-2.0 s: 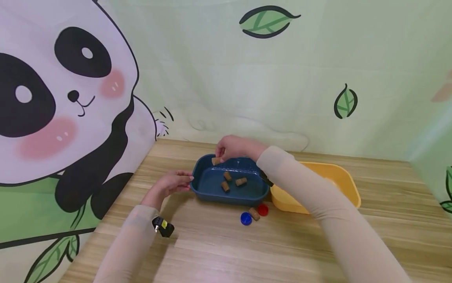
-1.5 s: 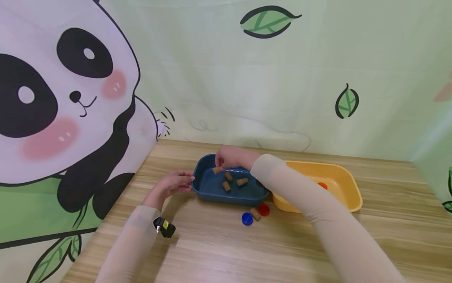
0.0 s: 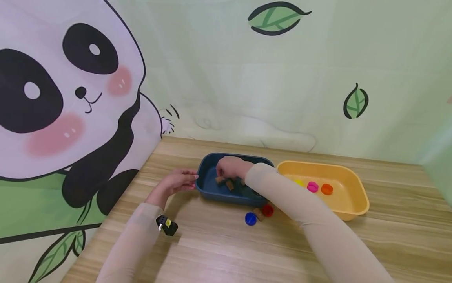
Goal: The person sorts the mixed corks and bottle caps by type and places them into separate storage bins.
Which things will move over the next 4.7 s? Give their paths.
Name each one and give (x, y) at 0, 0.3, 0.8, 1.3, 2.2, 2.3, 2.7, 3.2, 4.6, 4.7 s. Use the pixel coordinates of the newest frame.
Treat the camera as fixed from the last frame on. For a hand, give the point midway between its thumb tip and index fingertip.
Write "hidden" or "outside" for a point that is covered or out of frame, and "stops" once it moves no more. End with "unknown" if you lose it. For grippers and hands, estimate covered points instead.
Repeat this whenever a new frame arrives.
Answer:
right hand: (219, 175) (218, 175) (218, 176) (216, 178) (238, 164) (244, 165) (261, 174) (267, 197) (263, 214) (262, 214)

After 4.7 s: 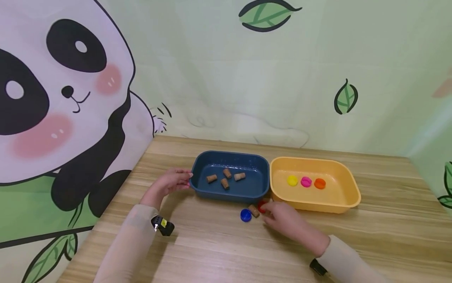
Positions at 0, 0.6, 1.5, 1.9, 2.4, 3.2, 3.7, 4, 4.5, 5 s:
brown cork: (254, 211) (253, 209) (253, 209) (254, 208) (256, 203) (257, 179) (252, 167) (250, 163) (251, 159) (245, 156)
right hand: (256, 210) (250, 209) (249, 208) (250, 206) (253, 200) (255, 177) (251, 165) (250, 162) (250, 157) (245, 154)

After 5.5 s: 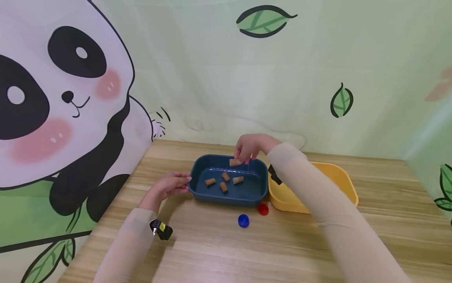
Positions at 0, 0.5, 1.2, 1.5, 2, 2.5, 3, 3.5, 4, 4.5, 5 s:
brown cork: (235, 162) (234, 168) (233, 183) (235, 187) (237, 191) (238, 192) (240, 194) (245, 197) stops
right hand: (234, 160) (233, 166) (233, 179) (234, 182) (236, 185) (236, 186) (237, 185) (240, 179) (241, 174) (247, 179) (254, 181)

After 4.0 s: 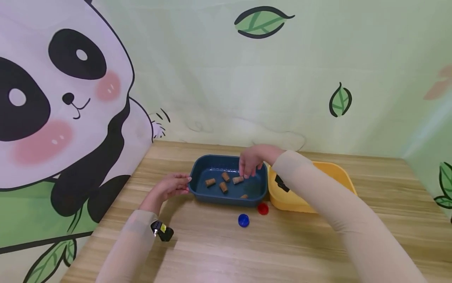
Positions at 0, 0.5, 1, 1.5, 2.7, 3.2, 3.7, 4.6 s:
red bottle cap: (263, 208) (263, 208) (263, 208) (263, 208) (262, 209) (261, 210) (261, 211) (277, 218)
right hand: (241, 174) (247, 179) (253, 181) (263, 202) (259, 207) (258, 208) (257, 208) (269, 215)

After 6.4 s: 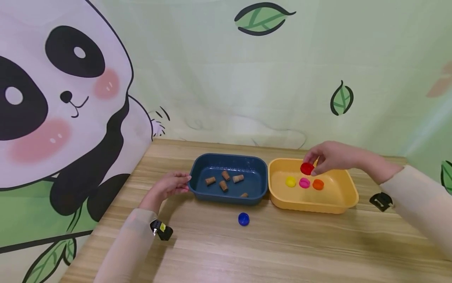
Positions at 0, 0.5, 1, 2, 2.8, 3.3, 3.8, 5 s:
red bottle cap: (307, 168) (308, 160) (304, 161) (291, 177) (286, 180) (284, 185) (283, 189) (284, 196)
right hand: (298, 169) (299, 161) (296, 161) (285, 174) (280, 178) (278, 182) (277, 185) (278, 186)

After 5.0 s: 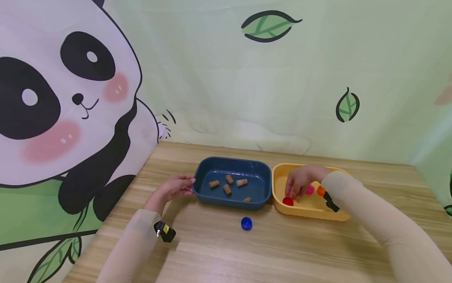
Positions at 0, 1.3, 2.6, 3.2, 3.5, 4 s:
right hand: (282, 191) (308, 168) (248, 214) (243, 215) stops

